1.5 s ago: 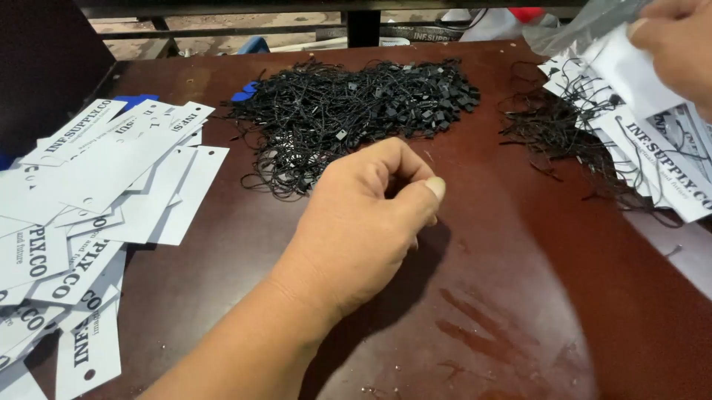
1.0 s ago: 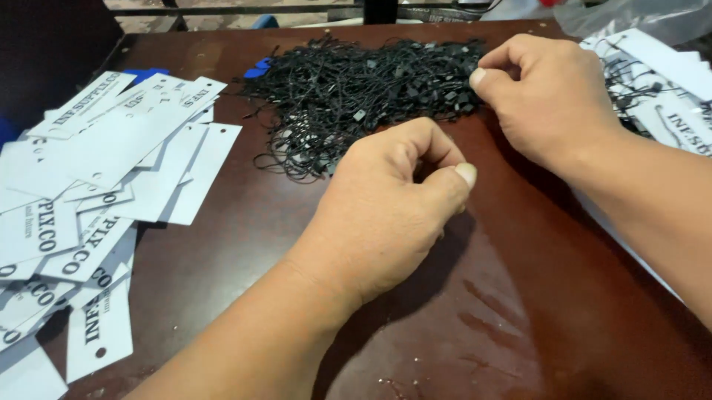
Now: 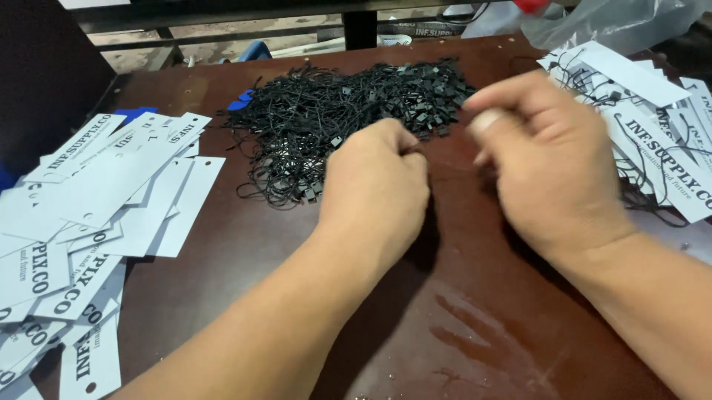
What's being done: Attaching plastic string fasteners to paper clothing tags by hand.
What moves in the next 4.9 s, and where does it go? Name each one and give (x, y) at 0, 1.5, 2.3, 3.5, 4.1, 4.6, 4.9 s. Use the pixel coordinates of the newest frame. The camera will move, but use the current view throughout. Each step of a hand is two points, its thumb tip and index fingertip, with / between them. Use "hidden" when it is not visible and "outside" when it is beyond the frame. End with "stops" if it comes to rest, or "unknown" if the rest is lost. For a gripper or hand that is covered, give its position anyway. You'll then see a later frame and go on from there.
white printed paper tag: (106, 178) (106, 178) (106, 178) (106, 178) (137, 154) (93, 141) (278, 148)
black string fastener: (445, 128) (426, 185) (424, 175) (425, 169) stops
left hand: (405, 163)/(423, 168) (426, 154)/(416, 103) (416, 164)/(412, 189) (352, 115)/(350, 139) (123, 167)/(96, 164) (59, 127)/(64, 104) (255, 156)/(264, 131)
right hand: (481, 120)/(467, 110) (417, 194)/(414, 187) (431, 178)/(433, 185) (434, 170)/(438, 182) stops

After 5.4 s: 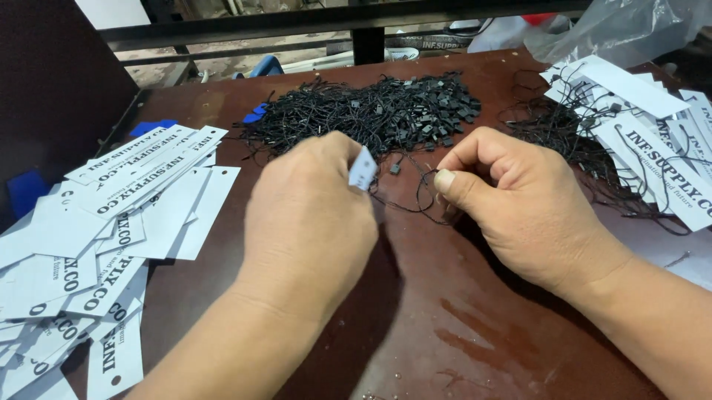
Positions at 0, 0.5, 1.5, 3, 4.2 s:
white printed paper tag: (363, 172) (417, 237) (482, 243) (515, 126) (563, 136)
black string fastener: (434, 178) (437, 179) (426, 180) (530, 87) (550, 121)
left hand: (343, 190)/(363, 171) (418, 207)/(446, 186) (420, 192)/(421, 204) (433, 229)/(424, 228) (356, 179)/(356, 186)
right hand: (442, 178)/(442, 191) (445, 176)/(447, 187) (436, 181)/(430, 203) (548, 102)/(546, 89) (413, 177)/(415, 182)

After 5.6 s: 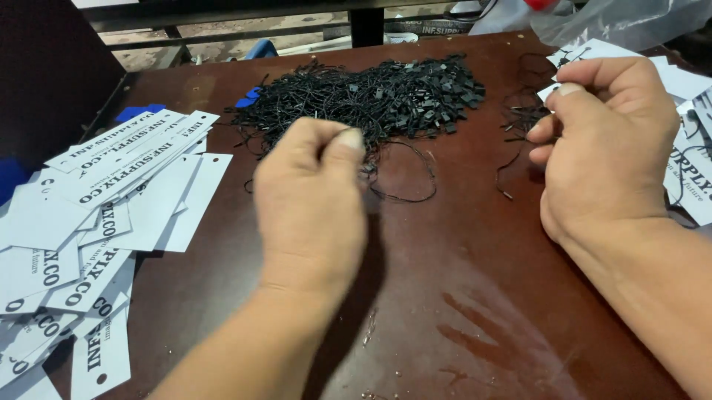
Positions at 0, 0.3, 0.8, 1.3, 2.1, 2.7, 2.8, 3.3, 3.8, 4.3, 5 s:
white printed paper tag: (138, 158) (138, 158) (138, 158) (138, 158) (230, 158) (420, 203) (423, 204) (430, 211) (521, 181) (499, 217) (478, 178)
black string fastener: (467, 111) (454, 112) (418, 180) (417, 168) (425, 162) (436, 147) (438, 143) (433, 151) (431, 154) (426, 155) (406, 125)
left hand: (352, 138)/(360, 153) (335, 135)/(337, 136) (406, 173)/(401, 152) (310, 111)/(305, 96) (229, 168)/(245, 125) (426, 196)/(437, 146) (429, 199)/(444, 147) (424, 152)/(434, 178) (431, 153)/(429, 166) (417, 158)/(419, 174) (330, 129)/(371, 122)
right hand: (560, 98)/(567, 76) (560, 106)/(544, 85) (415, 179)/(411, 168) (421, 171)/(421, 180) (431, 165)/(428, 180) (444, 147)/(446, 160) (449, 142)/(449, 156) (438, 150)/(446, 159) (443, 158)/(440, 163) (448, 148)/(439, 174) (478, 132)/(474, 146)

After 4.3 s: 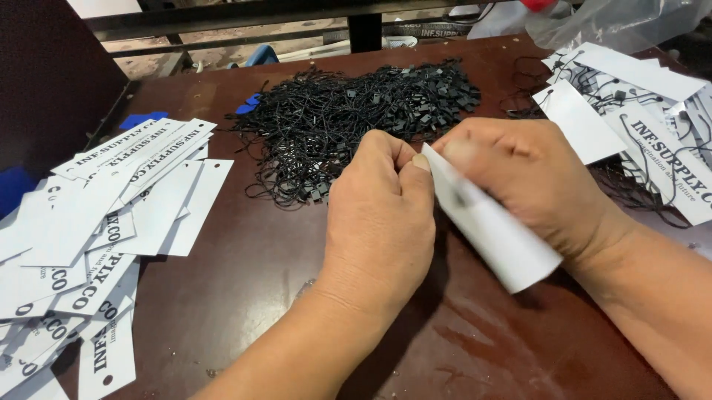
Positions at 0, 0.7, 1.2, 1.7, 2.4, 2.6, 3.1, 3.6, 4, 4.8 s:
white printed paper tag: (489, 220) (469, 183) (511, 134) (637, 126) stops
black string fastener: (423, 159) (402, 129) (508, 84) (631, 119) hidden hidden hidden hidden hidden hidden
black string fastener: hidden hidden hidden hidden hidden hidden (352, 198) (399, 144) (460, 121) (453, 123)
left hand: (412, 163)/(414, 179) (326, 135)/(366, 128) (364, 143)/(342, 153) (433, 198)/(439, 186) (291, 139)/(267, 129) (282, 136)/(261, 130) (289, 137)/(274, 130) (370, 169)/(379, 165) (333, 148)/(342, 156) (315, 160)/(329, 148)
right hand: (442, 153)/(434, 178) (471, 137)/(468, 149) (539, 91)/(539, 88) (676, 36)/(694, 9) (357, 188)/(352, 188) (345, 221)/(329, 202) (355, 212)/(380, 208) (426, 121)/(437, 138) (540, 108)/(532, 96) (557, 113)/(554, 96)

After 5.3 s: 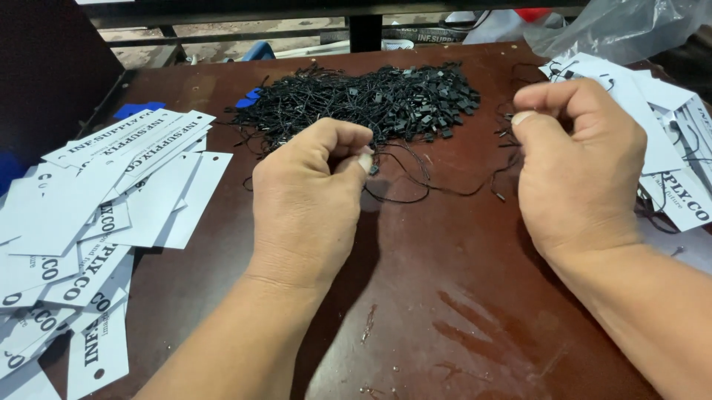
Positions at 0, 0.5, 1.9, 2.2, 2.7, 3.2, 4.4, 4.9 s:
white printed paper tag: (67, 203) (67, 203) hidden hidden (174, 124) (390, 213) (462, 235) (467, 177)
black string fastener: (445, 187) (409, 168) (415, 168) (417, 167) (411, 169) (418, 162) (403, 166) (378, 131)
left hand: (361, 161)/(375, 144) (405, 145)/(386, 150) (128, 173)/(73, 189) (118, 175)/(65, 201) (177, 129)/(162, 119) (384, 185)/(407, 161) (394, 168)/(385, 191) (297, 132)/(283, 159)
right hand: (530, 120)/(517, 103) (404, 190)/(406, 160) (420, 172)/(418, 189) (422, 172)/(420, 186) (419, 172)/(417, 187) (423, 164)/(418, 169) (433, 142)/(395, 200) (473, 130)/(467, 142)

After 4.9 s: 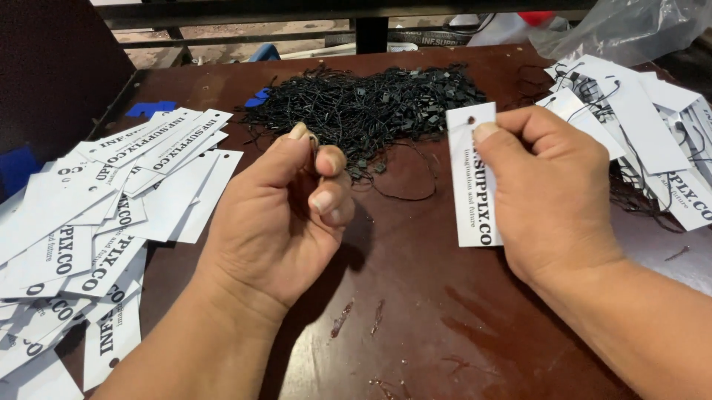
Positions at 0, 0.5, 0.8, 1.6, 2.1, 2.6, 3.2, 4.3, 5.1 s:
white printed paper tag: (476, 176) (519, 158) (540, 143) (672, 113) stops
black string fastener: (389, 130) (461, 128) (550, 113) (626, 93) stops
black string fastener: hidden hidden hidden hidden (388, 180) (395, 169) (452, 132) (427, 158) (426, 171)
left hand: (310, 131)/(295, 157) (369, 154)/(349, 172) (441, 233)/(435, 235) (323, 155)/(325, 148) (344, 167)/(351, 166) (348, 169)/(358, 172) (393, 145)/(398, 149) (412, 162)/(414, 147) (424, 153)/(423, 136)
right hand: (481, 131)/(475, 142) (533, 121)/(533, 124) (563, 111)/(566, 107) (458, 135)/(438, 121) (403, 175)/(401, 177) (411, 161)/(420, 178) (514, 121)/(509, 114) (445, 155)/(441, 162) (421, 176)/(426, 180)

